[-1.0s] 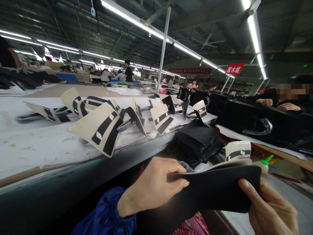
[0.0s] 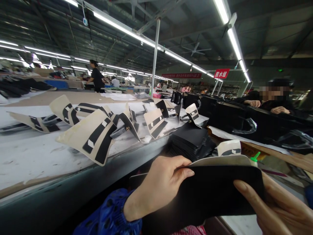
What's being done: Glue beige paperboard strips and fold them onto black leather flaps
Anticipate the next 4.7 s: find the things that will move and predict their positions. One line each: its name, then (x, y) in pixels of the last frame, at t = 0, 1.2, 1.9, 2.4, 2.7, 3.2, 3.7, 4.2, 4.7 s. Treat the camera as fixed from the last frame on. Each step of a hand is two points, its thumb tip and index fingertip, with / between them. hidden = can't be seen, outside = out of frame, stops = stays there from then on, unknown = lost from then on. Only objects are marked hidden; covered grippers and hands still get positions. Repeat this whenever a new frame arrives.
black leather flap with beige backing and handle: (203, 195) (212, 200) (204, 183) (203, 192) (205, 204) (164, 186) (167, 182) (178, 149) (163, 152)
left hand: (192, 171)/(195, 177) (195, 179)/(201, 192) (194, 160)/(197, 170) (195, 167)/(196, 181) (203, 169)/(195, 184) (143, 136)/(176, 142) (156, 149)/(157, 148) (151, 202)/(166, 160) (160, 164)/(162, 157)

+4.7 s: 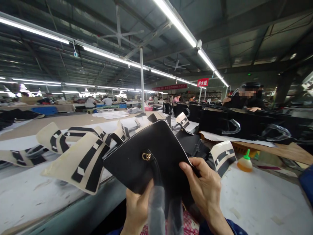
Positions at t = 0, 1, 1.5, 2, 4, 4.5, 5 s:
black leather flap with beige backing and handle: (154, 166) (168, 205) (248, 177) hidden hidden hidden hidden
beige panel with black strips and handle: (81, 162) (81, 162) (81, 162) (81, 162) hidden (161, 180) (168, 179)
black leather sheet: hidden hidden hidden hidden hidden (178, 208) (173, 218)
left hand: (154, 180)/(155, 172) (138, 179)/(140, 182) unknown
right hand: (182, 158)/(185, 166) (176, 192)/(180, 184) outside/(308, 196) (223, 155)/(225, 154) unknown

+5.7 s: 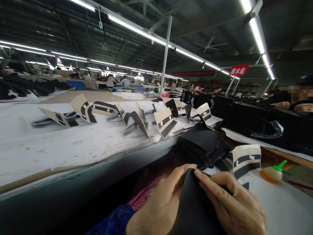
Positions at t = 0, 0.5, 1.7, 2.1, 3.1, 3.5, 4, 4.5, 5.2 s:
beige panel with black strips and handle: (190, 168) (190, 169) (193, 173) (192, 178) (194, 167) (191, 164) (223, 171) (215, 169) (215, 175)
black leather sheet: (195, 208) (195, 207) (188, 203) (189, 208) (183, 195) (179, 194) (219, 195) stops
left hand: (192, 183)/(194, 164) (187, 182)/(191, 166) (175, 171)/(182, 175) (176, 180)/(185, 177) (153, 162)/(158, 162) (147, 163)/(150, 162) (164, 165)/(170, 168) (179, 169)/(183, 176) (186, 174)/(190, 180)
right hand: (207, 182)/(194, 172) (206, 181)/(193, 171) (209, 178)/(209, 171) (208, 176)/(207, 170) (236, 188)/(244, 184) (236, 189)/(224, 188) unknown

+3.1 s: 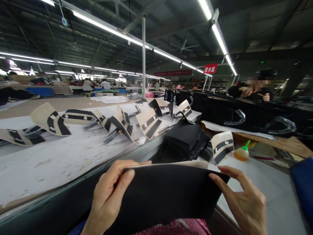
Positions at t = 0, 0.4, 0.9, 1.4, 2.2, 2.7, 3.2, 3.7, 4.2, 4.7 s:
beige panel with black strips and handle: (174, 164) (170, 162) (199, 162) (194, 161) (194, 168) (195, 166) (196, 168) (194, 168) (197, 178) (202, 186)
black leather sheet: (166, 195) (162, 194) (198, 185) (196, 186) (197, 186) (198, 186) (196, 190) (200, 192) (205, 201) (210, 208)
left hand: (132, 168)/(138, 167) (123, 171)/(128, 169) (147, 168)/(153, 170) (161, 169)/(166, 175) (169, 172)/(173, 177) (175, 168)/(179, 175) (180, 171)/(184, 180) (181, 173)/(184, 183) (198, 179)/(195, 189) (206, 195)/(199, 205)
right hand: (212, 175)/(219, 169) (212, 175)/(205, 176) unknown

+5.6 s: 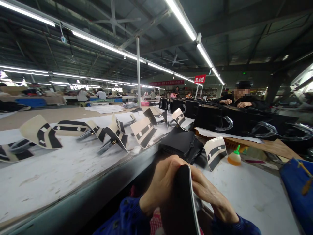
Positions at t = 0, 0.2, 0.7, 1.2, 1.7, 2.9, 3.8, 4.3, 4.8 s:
beige panel with black strips and handle: (191, 196) (170, 200) (163, 199) (174, 175) (162, 178) (163, 187) (157, 199) (201, 190) outside
left hand: (180, 158)/(185, 178) (166, 158)/(181, 169) (161, 166)/(167, 164) (144, 193)/(154, 159) (151, 165)/(150, 161) (152, 178)/(149, 175) unknown
right hand: (179, 173)/(173, 175) (178, 171)/(178, 180) (182, 173)/(186, 183) (194, 157)/(193, 163) (172, 158)/(176, 154) (185, 151)/(182, 165) (169, 187)/(175, 185) (247, 183)/(243, 189) outside/(306, 175)

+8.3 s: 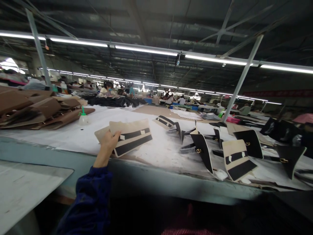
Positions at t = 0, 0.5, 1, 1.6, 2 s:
beige panel with black strips and handle: (130, 137) (169, 168) outside outside outside

